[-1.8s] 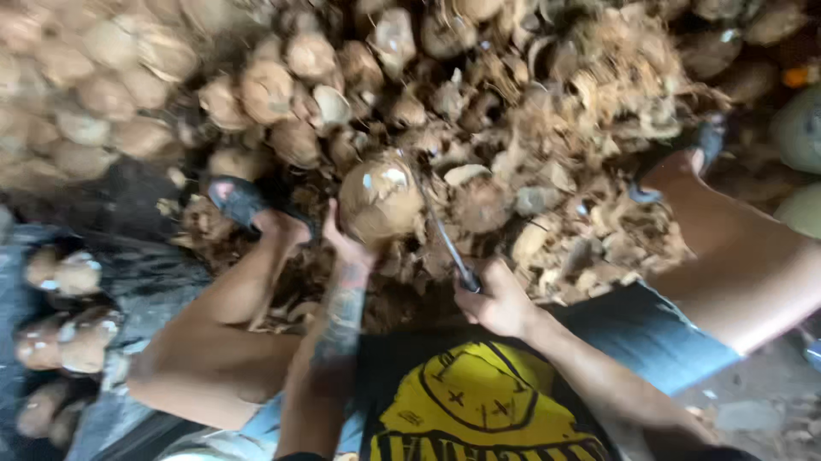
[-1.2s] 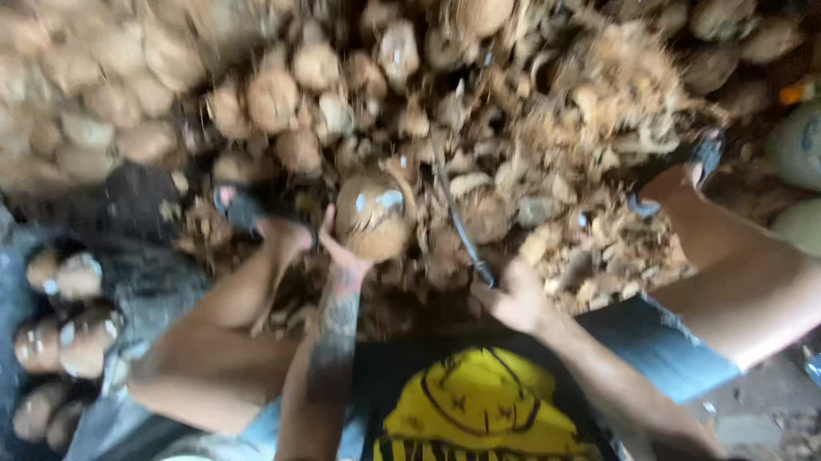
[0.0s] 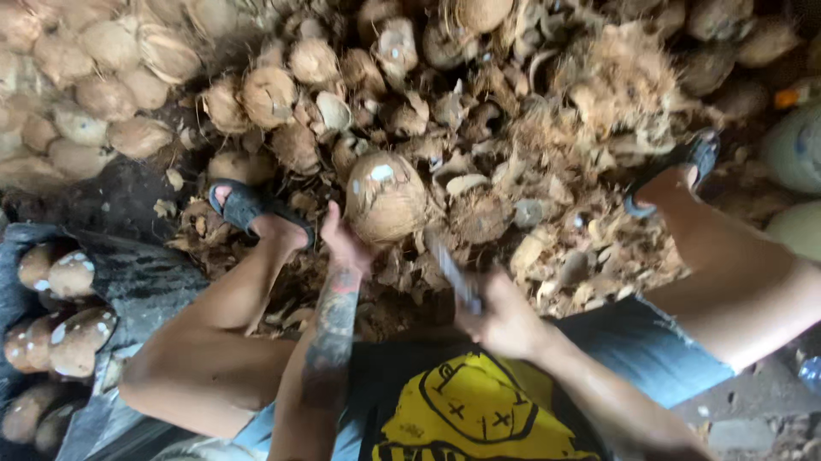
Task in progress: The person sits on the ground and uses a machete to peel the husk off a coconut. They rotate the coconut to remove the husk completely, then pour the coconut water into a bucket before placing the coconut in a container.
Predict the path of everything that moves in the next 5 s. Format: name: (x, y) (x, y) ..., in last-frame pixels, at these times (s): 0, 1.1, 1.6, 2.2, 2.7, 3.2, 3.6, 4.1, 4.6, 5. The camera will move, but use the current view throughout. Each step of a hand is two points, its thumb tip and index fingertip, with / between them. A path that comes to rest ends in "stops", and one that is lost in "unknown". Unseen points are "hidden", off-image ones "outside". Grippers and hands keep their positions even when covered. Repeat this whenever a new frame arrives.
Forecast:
brown coconut with white chipped spots: (385, 199) (379, 205) (367, 213) (369, 211) (369, 215) (366, 215) (370, 213) (365, 214) (367, 214) (364, 201)
machete: (449, 266) (460, 269) (433, 246) (435, 262) (553, 391) (678, 303) (466, 278) (426, 243) (619, 420) (462, 211)
left hand: (340, 197)/(368, 190) (338, 207)/(362, 195) (325, 219)/(350, 203) (327, 218)/(353, 199) (325, 224)/(348, 206) (323, 223)/(376, 200) (319, 215)/(352, 202) (325, 221)/(344, 209) (322, 226)/(336, 202) (308, 190)/(350, 175)
right hand: (459, 325)/(470, 329) (462, 317)/(475, 335) (449, 318)/(447, 315) (450, 322)/(459, 315) (451, 317)/(461, 322) (500, 364)/(501, 375) (452, 311)/(463, 337) (449, 322)/(460, 333) (489, 326)/(494, 337) (466, 294)/(473, 293)

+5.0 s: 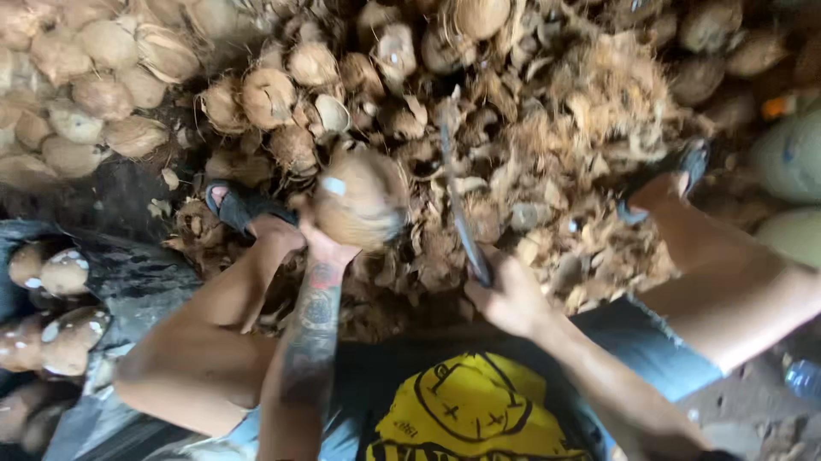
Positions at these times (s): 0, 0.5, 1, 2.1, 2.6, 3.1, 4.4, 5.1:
brown coconut with white chipped spots: (361, 199) (356, 205) (372, 211) (368, 210) (370, 211) (381, 214) (363, 209) (378, 229)
machete: (458, 209) (461, 251) (417, 245) (426, 249) (561, 396) (628, 406) (410, 235) (434, 248)
left hand: (305, 186)/(347, 172) (306, 220)/(343, 191) (340, 201)/(362, 203) (322, 206)/(344, 204) (328, 212)/(350, 199) (342, 206)/(370, 195) (329, 208)/(356, 197) (347, 208)/(375, 204)
right hand: (462, 290)/(469, 289) (450, 305)/(464, 340) (439, 311)/(444, 286) (444, 299)/(454, 305) (455, 319)/(452, 314) (525, 383)/(565, 368) (433, 290)/(436, 293) (466, 311)/(477, 304)

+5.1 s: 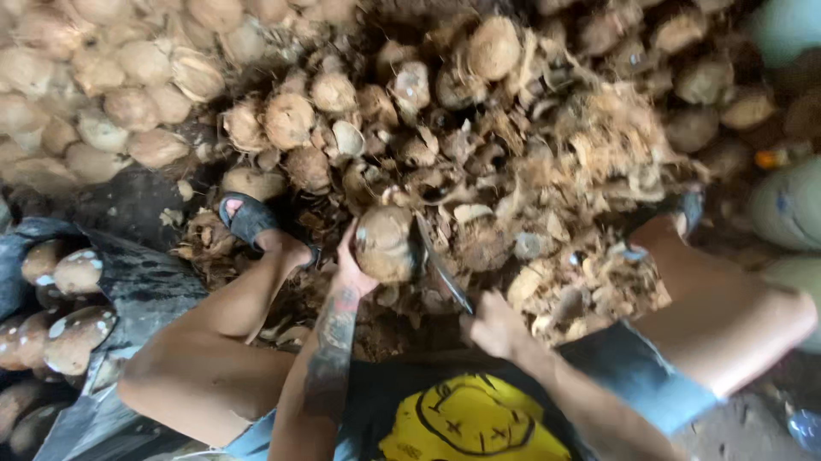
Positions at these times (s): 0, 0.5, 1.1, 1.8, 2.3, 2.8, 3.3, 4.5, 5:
brown coconut with white chipped spots: (387, 243) (373, 225) (377, 228) (377, 226) (374, 225) (376, 220) (367, 221) (378, 221) (368, 219)
machete: (440, 265) (502, 300) (487, 276) (497, 279) (568, 372) (511, 255) (430, 222) (482, 262) (454, 263)
left hand: (360, 221)/(386, 219) (342, 219)/(366, 213) (338, 218)/(358, 210) (335, 221)/(364, 209) (340, 215)/(368, 203) (334, 215)/(359, 206) (321, 215)/(356, 207) (336, 207)/(366, 209) (327, 213)/(350, 206)
right hand: (469, 328)/(479, 322) (471, 361)/(457, 312) (473, 346)/(455, 311) (481, 375)/(516, 375) (459, 330)/(455, 323) (477, 324)/(467, 282) (446, 310)/(458, 317) (460, 307)/(463, 312) (453, 312)/(466, 325)

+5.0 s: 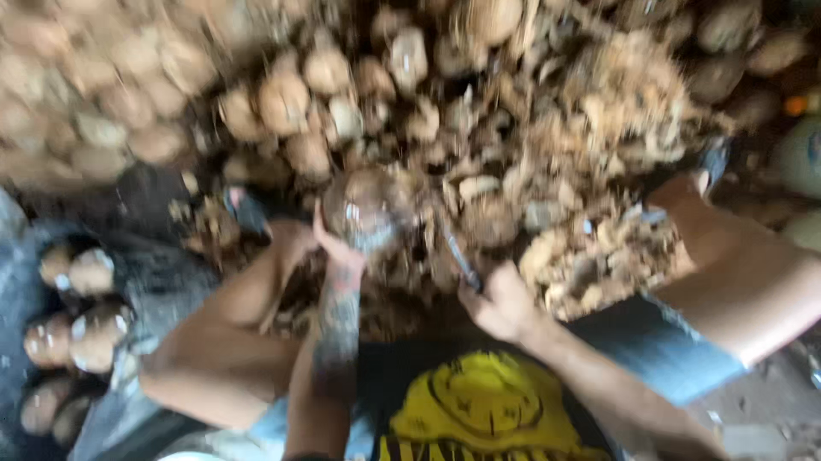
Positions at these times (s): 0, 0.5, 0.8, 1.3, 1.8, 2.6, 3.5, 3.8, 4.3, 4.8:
brown coconut with white chipped spots: (363, 210) (377, 218) (367, 216) (372, 218) (361, 215) (430, 225) (382, 213) (376, 216) (376, 217) (369, 218)
machete: (454, 250) (466, 252) (601, 301) (554, 164) (469, 240) (688, 357) (451, 259) (551, 214) (448, 257) (437, 256)
left hand: (321, 207)/(344, 198) (334, 210)/(364, 201) (323, 209)/(353, 202) (320, 209)/(356, 196) (319, 217)/(343, 208) (404, 217)/(413, 200) (340, 215)/(362, 203) (330, 209)/(360, 195) (335, 211)/(358, 206) (324, 216)/(352, 208)
right hand: (456, 300)/(469, 312) (460, 288)/(473, 318) (463, 307)/(465, 307) (490, 277)/(482, 277) (471, 295)/(472, 320) (513, 316)/(513, 336) (450, 301)/(465, 322) (483, 305)/(479, 318) (452, 317)/(464, 327) (454, 310)/(465, 316)

